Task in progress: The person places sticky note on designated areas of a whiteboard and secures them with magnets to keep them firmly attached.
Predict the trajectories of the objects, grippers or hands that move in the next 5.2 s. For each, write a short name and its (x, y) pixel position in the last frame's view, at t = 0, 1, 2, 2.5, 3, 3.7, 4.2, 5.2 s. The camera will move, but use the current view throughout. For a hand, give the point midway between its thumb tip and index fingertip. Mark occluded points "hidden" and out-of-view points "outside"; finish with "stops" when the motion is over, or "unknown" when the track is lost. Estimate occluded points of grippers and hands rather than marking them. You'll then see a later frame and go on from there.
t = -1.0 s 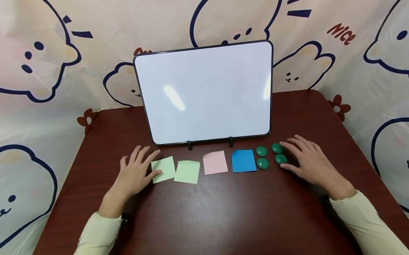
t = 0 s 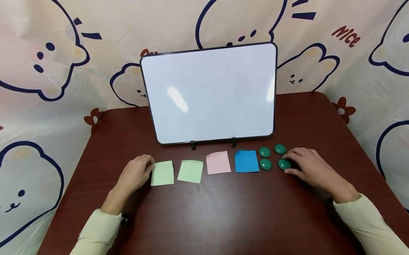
light green sticky note: (162, 174) (161, 162) (163, 148) (170, 138) (172, 133) (175, 131) stops
round green magnet: (284, 164) (277, 157) (273, 154) (273, 155) (273, 155) (274, 155) (273, 155) (259, 155)
left hand: (149, 166) (147, 154) (148, 141) (156, 133) (157, 127) (160, 125) stops
right hand: (280, 166) (273, 158) (269, 155) (269, 156) (269, 156) (270, 156) (269, 156) (255, 157)

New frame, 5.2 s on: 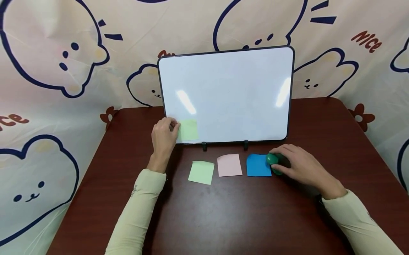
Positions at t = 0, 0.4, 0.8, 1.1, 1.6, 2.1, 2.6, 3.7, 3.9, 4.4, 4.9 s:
round green magnet: (272, 159) (267, 159) (259, 159) (257, 159) (250, 159) (242, 160) (234, 163) (219, 161) (218, 160) (215, 158) (211, 156)
right hand: (268, 161) (262, 161) (255, 161) (253, 161) (246, 161) (239, 162) (230, 164) (215, 163) (213, 162) (210, 159) (206, 156)

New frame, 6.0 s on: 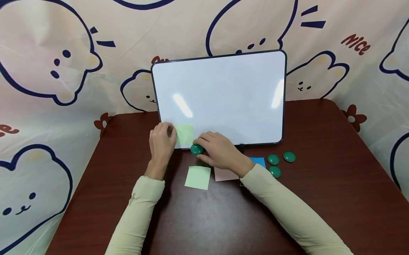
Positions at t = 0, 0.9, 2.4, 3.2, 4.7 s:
round green magnet: (197, 149) (191, 144) (188, 138) (184, 132) (182, 129)
right hand: (191, 150) (186, 145) (183, 139) (179, 132) (185, 140)

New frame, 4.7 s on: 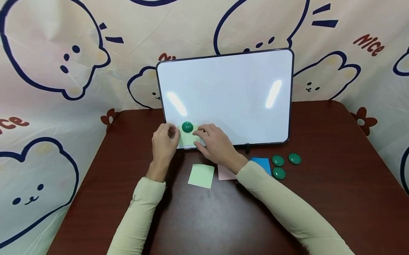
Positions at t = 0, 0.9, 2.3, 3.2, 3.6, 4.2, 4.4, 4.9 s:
light green sticky note: (201, 176) (201, 176) (201, 176) (201, 176) (201, 176) (201, 163) (202, 161) (205, 156)
left hand: (172, 130) (192, 154) (192, 165) (190, 169) (191, 166) (190, 154) (191, 151) (193, 146)
right hand: (190, 139) (218, 150) (279, 152) (289, 159) stops

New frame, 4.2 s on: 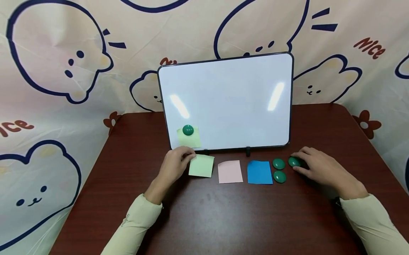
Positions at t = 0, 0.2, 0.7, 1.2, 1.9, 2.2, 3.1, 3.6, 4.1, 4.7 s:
light green sticky note: (201, 166) (202, 163) (205, 158) (208, 149) (212, 140) (212, 139) stops
round green magnet: (295, 162) (294, 162) (294, 162) (294, 162) (294, 162) (294, 162) (294, 162) (294, 162) (292, 161) (286, 161)
left hand: (191, 156) (191, 153) (193, 148) (195, 140) (198, 133) (198, 131) stops

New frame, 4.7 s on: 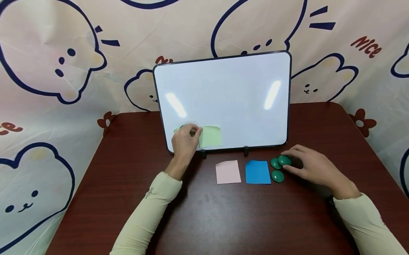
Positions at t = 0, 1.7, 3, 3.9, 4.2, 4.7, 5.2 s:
round green magnet: (284, 161) (263, 163) (248, 164) (240, 163) (237, 163) (231, 164) (228, 163)
right hand: (279, 162) (259, 164) (244, 166) (235, 165) (232, 166) (227, 167) (223, 164)

